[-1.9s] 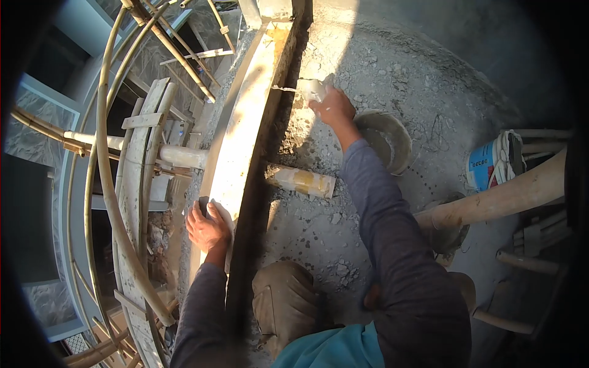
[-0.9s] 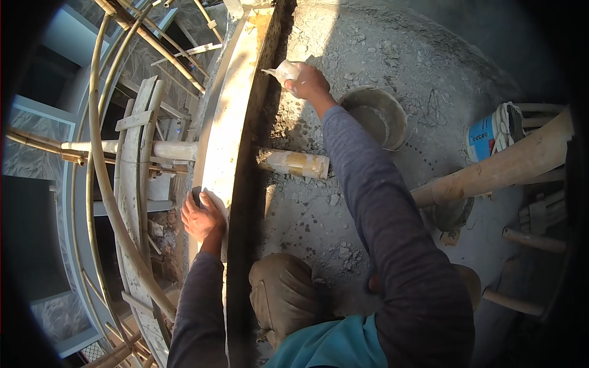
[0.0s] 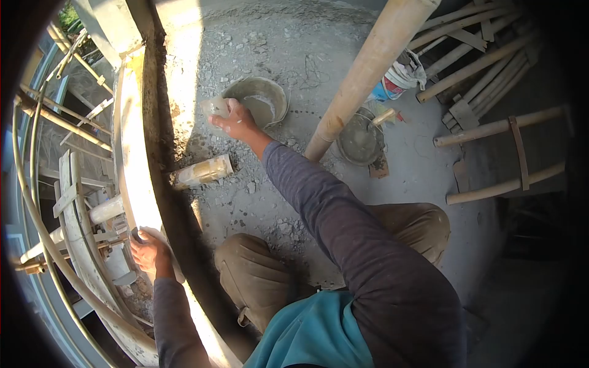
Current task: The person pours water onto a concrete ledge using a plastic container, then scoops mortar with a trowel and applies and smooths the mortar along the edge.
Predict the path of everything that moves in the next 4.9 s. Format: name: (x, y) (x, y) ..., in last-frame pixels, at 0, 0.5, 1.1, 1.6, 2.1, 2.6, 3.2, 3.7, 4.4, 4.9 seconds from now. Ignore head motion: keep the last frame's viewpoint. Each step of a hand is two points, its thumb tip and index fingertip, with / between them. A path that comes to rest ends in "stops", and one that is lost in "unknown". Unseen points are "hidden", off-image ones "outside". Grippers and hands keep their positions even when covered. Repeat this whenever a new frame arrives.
clear plastic container: (219, 108) (248, 110) stops
steel trowel with wooden handle: (375, 122) (374, 125) (365, 140) (382, 134) (386, 141) (385, 162) (369, 138) (359, 136) (371, 160) (329, 205)
right hand: (210, 119)/(224, 103) (390, 137)/(386, 130) (382, 136)/(389, 124) (402, 137)/(406, 128) (400, 157)/(408, 156) (394, 168)/(398, 167) (383, 153)/(392, 151) (368, 150)/(374, 155) (374, 175)/(377, 177) (335, 218)/(332, 207)

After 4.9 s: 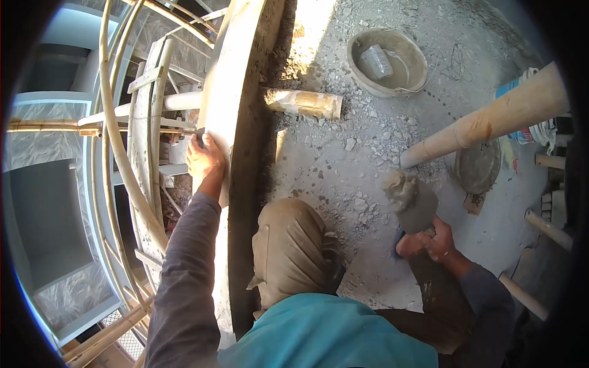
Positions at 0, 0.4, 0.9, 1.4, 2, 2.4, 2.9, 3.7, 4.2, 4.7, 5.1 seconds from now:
steel trowel with wooden handle: (416, 210) (288, 152) (265, 151) (253, 144) (257, 158) (257, 143) (250, 161) (255, 147) (253, 172) (246, 170) (243, 161)
right hand: (418, 232)/(421, 217) (295, 179)/(305, 171) (267, 180)/(280, 168) (262, 182)/(272, 160) (272, 194)/(280, 172) (262, 179)/(274, 159) (270, 194)/(277, 171) (268, 184)/(276, 160) (270, 204)/(275, 182) (263, 202)/(269, 180) (260, 194)/(267, 172)

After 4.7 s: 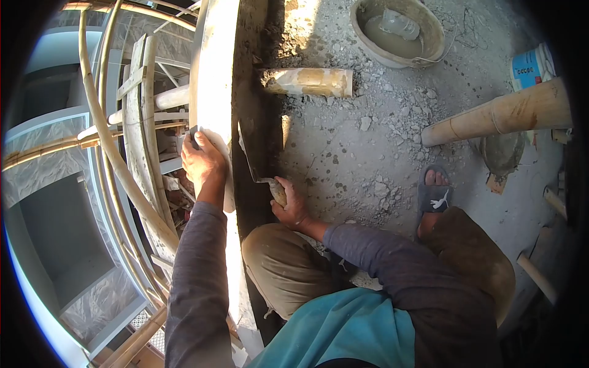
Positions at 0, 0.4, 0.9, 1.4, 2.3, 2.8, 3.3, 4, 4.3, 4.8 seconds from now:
steel trowel with wooden handle: (250, 166) (246, 156) (243, 145) (243, 134) (238, 156) (249, 166) (239, 151) (252, 175) (283, 153) hidden
right hand: (274, 199)/(278, 173) (269, 190)/(275, 165) (268, 183)/(273, 156) (266, 175)/(271, 146) (267, 192)/(270, 164) (278, 196)/(278, 169) (268, 191)/(269, 162) (274, 209)/(278, 183) (315, 194)/(316, 164) unknown

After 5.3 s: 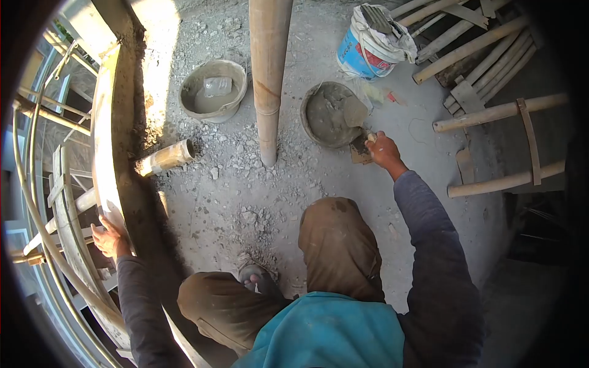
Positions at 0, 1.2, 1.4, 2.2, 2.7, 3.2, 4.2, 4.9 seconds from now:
steel trowel with wooden handle: (357, 118) (347, 124) (350, 130) (203, 214) (154, 235) (157, 225) (148, 234) (343, 146)
plastering float with dark handle: (110, 219) (124, 345) (126, 317) (135, 289) stops
left hand: (101, 213)/(91, 223) (114, 334)/(107, 330) (121, 306)/(115, 307) (124, 284)/(122, 294) stops
right hand: (367, 140)/(377, 136) (342, 151)/(343, 154) (343, 156)/(343, 157) (211, 246)/(213, 233) (170, 257)/(170, 239) (170, 246)/(173, 231) (167, 259)/(167, 243) (356, 177)/(360, 161)

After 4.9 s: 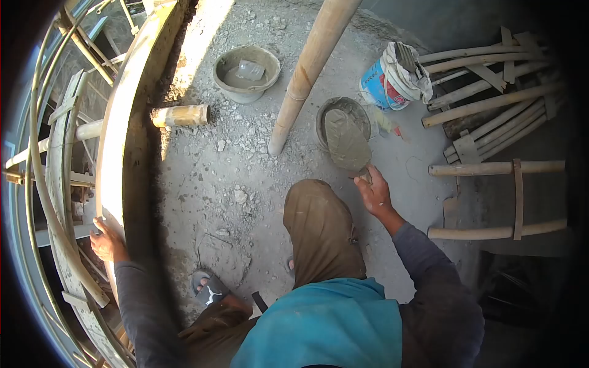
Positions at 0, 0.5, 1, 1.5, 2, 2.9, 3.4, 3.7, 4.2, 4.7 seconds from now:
steel trowel with wooden handle: (350, 147) (353, 131) (354, 142) (328, 126) (158, 186) (134, 178) (149, 179) (137, 189) (133, 187) (146, 175)
right hand: (354, 176)/(360, 165) (350, 141)/(352, 145) (348, 140)/(346, 144) (307, 166)/(301, 154) (164, 213)/(169, 207) (144, 206)/(149, 190) (155, 206)/(160, 192) (147, 212)/(151, 197) (146, 210)/(149, 194) (152, 199)/(157, 188)

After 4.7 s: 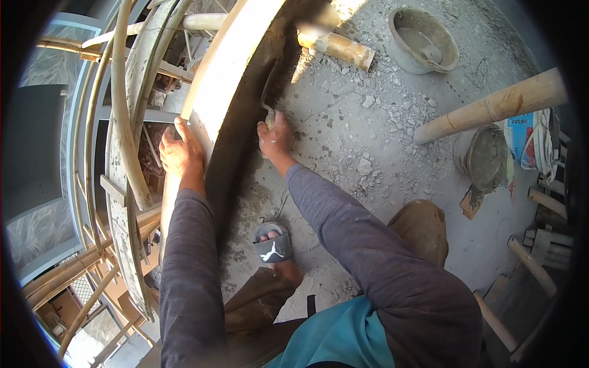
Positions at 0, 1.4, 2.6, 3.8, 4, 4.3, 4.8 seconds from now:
steel trowel with wooden handle: (267, 92) (238, 138) (442, 188) (498, 184) (512, 189) (499, 180) (247, 129)
right hand: (262, 122)/(274, 112) (239, 172)/(250, 155) (434, 243)/(447, 217) (483, 193)/(481, 192) (492, 196)/(490, 192) (454, 193)/(456, 175) (244, 165)/(257, 151)

